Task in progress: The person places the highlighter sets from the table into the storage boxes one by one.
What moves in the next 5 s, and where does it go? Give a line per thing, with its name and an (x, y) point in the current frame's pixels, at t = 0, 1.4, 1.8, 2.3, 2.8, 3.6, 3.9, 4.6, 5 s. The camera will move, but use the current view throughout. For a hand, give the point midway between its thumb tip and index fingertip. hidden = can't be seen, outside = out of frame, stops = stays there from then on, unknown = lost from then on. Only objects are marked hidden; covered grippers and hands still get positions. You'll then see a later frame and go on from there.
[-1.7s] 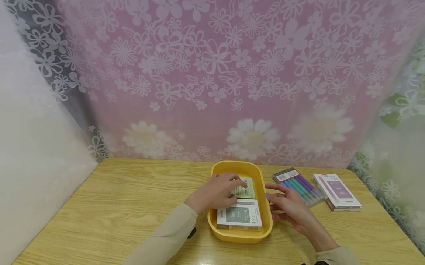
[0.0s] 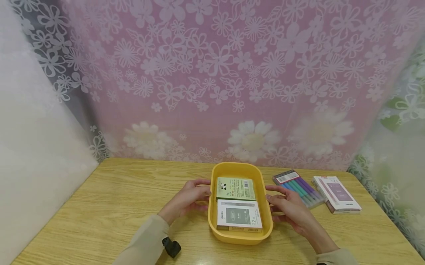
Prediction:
right hand: (269, 191) (270, 191) (279, 190) (288, 186) (291, 189) (291, 190) (292, 191) (296, 191) (294, 195)

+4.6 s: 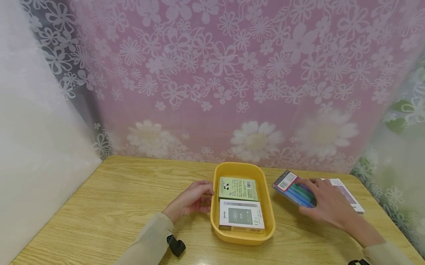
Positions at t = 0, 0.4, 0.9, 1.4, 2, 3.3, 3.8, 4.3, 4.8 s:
clear pack of colored highlighters: (300, 191) (295, 194) (284, 201) (266, 207) (251, 209) (241, 213) stops
right hand: (299, 193) (297, 196) (285, 205) (267, 211) (255, 211) (243, 220) (247, 211) (259, 203) (272, 194)

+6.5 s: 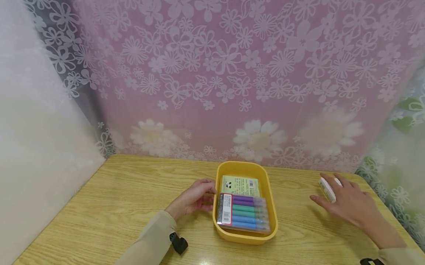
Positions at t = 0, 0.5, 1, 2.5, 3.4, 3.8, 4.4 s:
white and purple highlighter box: (344, 195) (344, 195) (344, 195) (330, 190) (309, 184) (300, 185) (286, 182)
right hand: (319, 185) (329, 187) (333, 191) (325, 189) (304, 188) (297, 188) (286, 186)

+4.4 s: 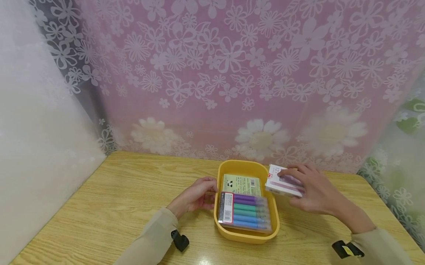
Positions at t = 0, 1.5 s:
white and purple highlighter box: (290, 183) (254, 177)
right hand: (288, 187) (254, 182)

